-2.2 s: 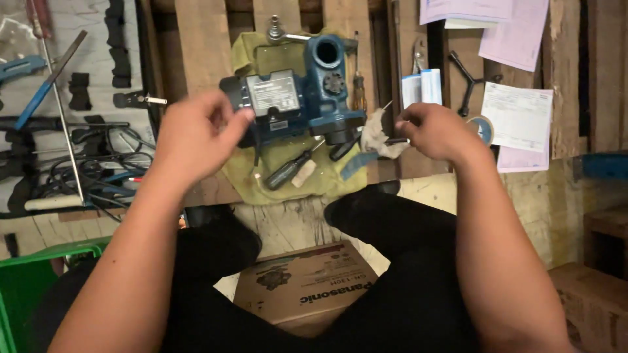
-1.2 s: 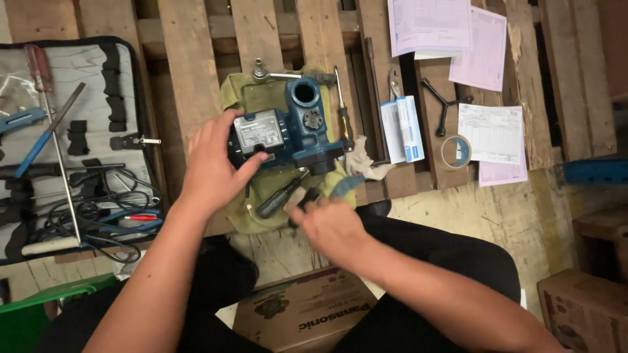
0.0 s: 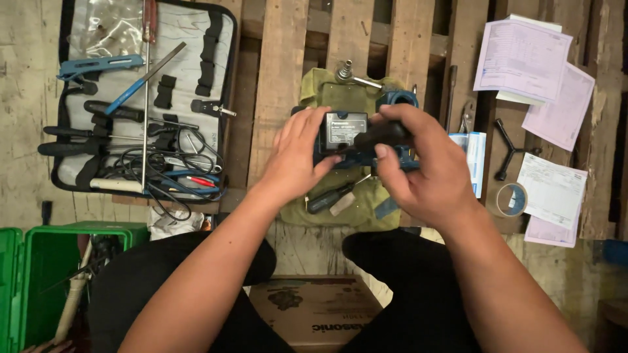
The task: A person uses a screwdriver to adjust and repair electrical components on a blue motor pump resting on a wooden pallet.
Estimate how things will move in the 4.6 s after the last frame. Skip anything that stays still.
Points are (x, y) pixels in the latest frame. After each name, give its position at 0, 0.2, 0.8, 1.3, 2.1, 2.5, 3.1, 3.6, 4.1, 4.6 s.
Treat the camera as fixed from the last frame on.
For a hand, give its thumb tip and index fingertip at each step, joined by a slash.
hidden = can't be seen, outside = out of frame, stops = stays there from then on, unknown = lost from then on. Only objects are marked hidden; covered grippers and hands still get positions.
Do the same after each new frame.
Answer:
large black-handled screwdriver: (378, 136) (375, 134) (375, 135) (373, 143) (377, 140) (371, 159) (360, 138) (368, 149) (370, 147) (366, 143)
left hand: (337, 158)/(328, 110) (336, 157)/(328, 110) (338, 154)/(329, 110) (333, 159)/(329, 110) (329, 162)/(327, 107) (336, 160)/(324, 95) (346, 148)/(348, 140) (352, 152)/(350, 147) (353, 152)/(355, 146) (349, 148)/(355, 149)
right hand: (382, 148)/(388, 110) (381, 146)/(389, 108) (380, 145)/(391, 109) (368, 152)/(377, 125) (362, 120)/(386, 110) (374, 163)/(357, 138) (365, 163)/(370, 118) (384, 161)/(364, 125) (374, 160)/(358, 124) (381, 154)/(364, 126)

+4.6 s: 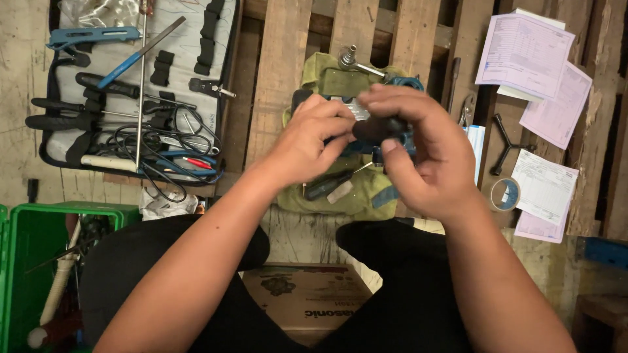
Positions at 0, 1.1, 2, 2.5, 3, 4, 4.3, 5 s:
large black-handled screwdriver: (374, 128) (382, 127) (381, 128) (386, 128) (444, 96) (382, 75) (384, 75) (386, 84)
black Panasonic terminal box cover: (353, 110) (353, 110) (353, 110) (353, 110) (353, 110) (344, 121) stops
left hand: (353, 135)/(359, 137) (357, 137)/(358, 132) (355, 139)/(359, 129) (337, 147)/(334, 83) (343, 145)/(339, 98) stops
right hand: (390, 139)/(375, 110) (376, 137)/(382, 88) (380, 138)/(379, 90) (391, 137)/(383, 108) (453, 100)/(501, 57) (361, 76)/(379, 49) (362, 73)/(382, 49) (356, 79)/(385, 65)

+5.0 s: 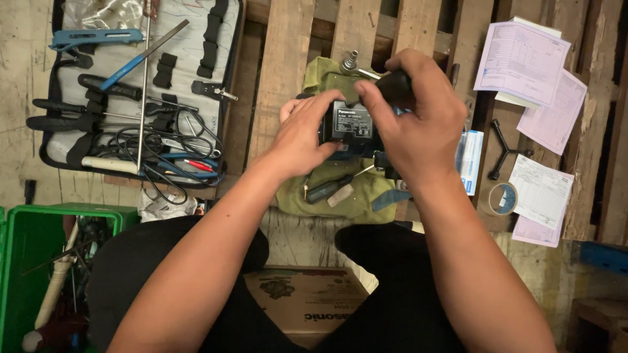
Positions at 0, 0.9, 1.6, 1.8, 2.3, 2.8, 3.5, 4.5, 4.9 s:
large black-handled screwdriver: (391, 87) (381, 93) (388, 85) (389, 82) (382, 77) stops
right hand: (361, 82)/(390, 69) (368, 94)/(379, 78) (370, 81)/(382, 60) (398, 79)/(398, 49) (398, 82)/(397, 46) (399, 87)/(389, 56) (372, 81)/(390, 43) (386, 81)/(401, 38) (383, 78)/(394, 43)

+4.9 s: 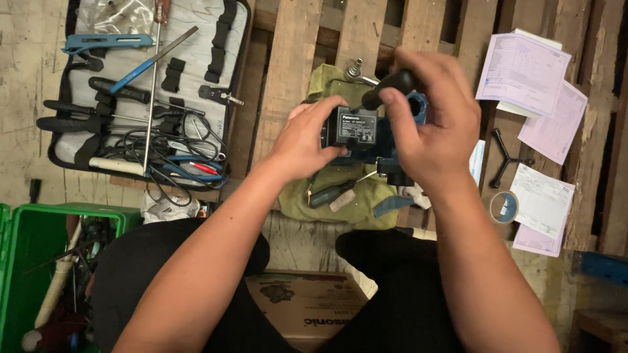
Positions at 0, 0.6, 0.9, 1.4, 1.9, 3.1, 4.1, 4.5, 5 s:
right hand: (389, 87)/(400, 53) (398, 95)/(406, 59) (375, 98)/(393, 64) (376, 101)/(390, 68) (378, 97)/(386, 69) (385, 108)/(391, 75) (400, 105)/(403, 64) (406, 98)/(414, 51) (398, 101)/(403, 59)

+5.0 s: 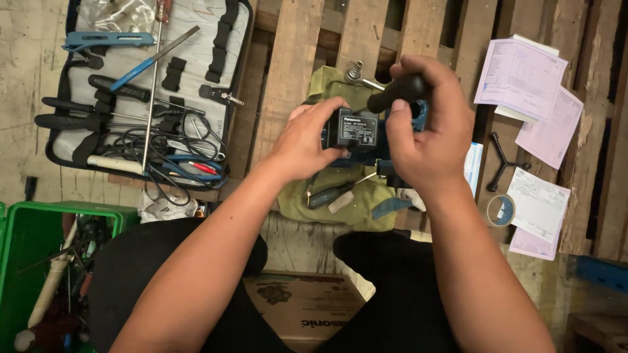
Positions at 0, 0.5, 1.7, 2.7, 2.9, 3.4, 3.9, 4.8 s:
large black-handled screwdriver: (394, 93) (395, 92) (524, 179) (447, 303) (438, 282) (436, 266) (425, 274) (429, 286)
black Panasonic terminal box cover: (357, 129) (356, 124) (386, 168) (390, 295) (390, 275) (382, 244) (369, 262) (371, 272)
left hand: (346, 154)/(349, 110) (345, 149)/(345, 103) (371, 195)/(380, 143) (378, 314)/(386, 279) (372, 291)/(388, 261) (334, 247)/(360, 204) (344, 223)/(358, 218) (351, 239)/(359, 234)
right hand: (401, 103)/(406, 62) (403, 100)/(413, 63) (522, 195)/(598, 141) (414, 321)/(422, 250) (406, 289)/(419, 240) (409, 269)/(419, 227) (393, 277)/(402, 231) (401, 293)/(406, 237)

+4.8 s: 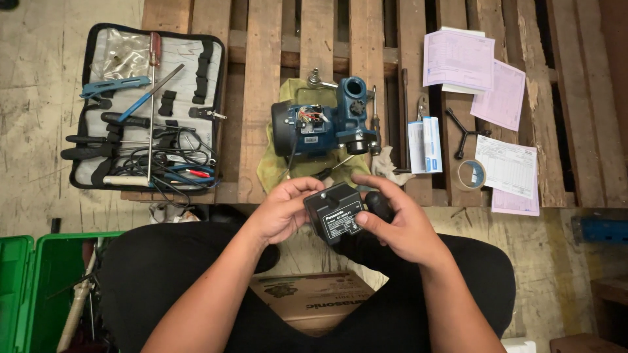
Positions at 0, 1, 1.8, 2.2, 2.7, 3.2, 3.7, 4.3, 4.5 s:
large black-handled screwdriver: (380, 208) (392, 196) (386, 197) (386, 198) (385, 201) (382, 203) (382, 202) (391, 201) (386, 202)
black Panasonic terminal box cover: (337, 213) (349, 196) (343, 195) (344, 197) (342, 208) (339, 213) (340, 213) stops
left hand: (318, 192)/(326, 189) (337, 213)/(342, 206) (336, 210)/(343, 205) (335, 209)/(341, 202) (322, 195)/(331, 182) (323, 195)/(328, 188) (321, 196)/(328, 196) (315, 182)/(333, 179) (328, 196)/(338, 190)
right hand: (356, 216)/(356, 175) (376, 191)/(375, 164) (369, 191)/(368, 163) (367, 196)/(369, 164) (365, 205)/(367, 166) (361, 210)/(362, 171) (364, 207)/(362, 171) (370, 207)/(373, 163) (362, 210)/(366, 166)

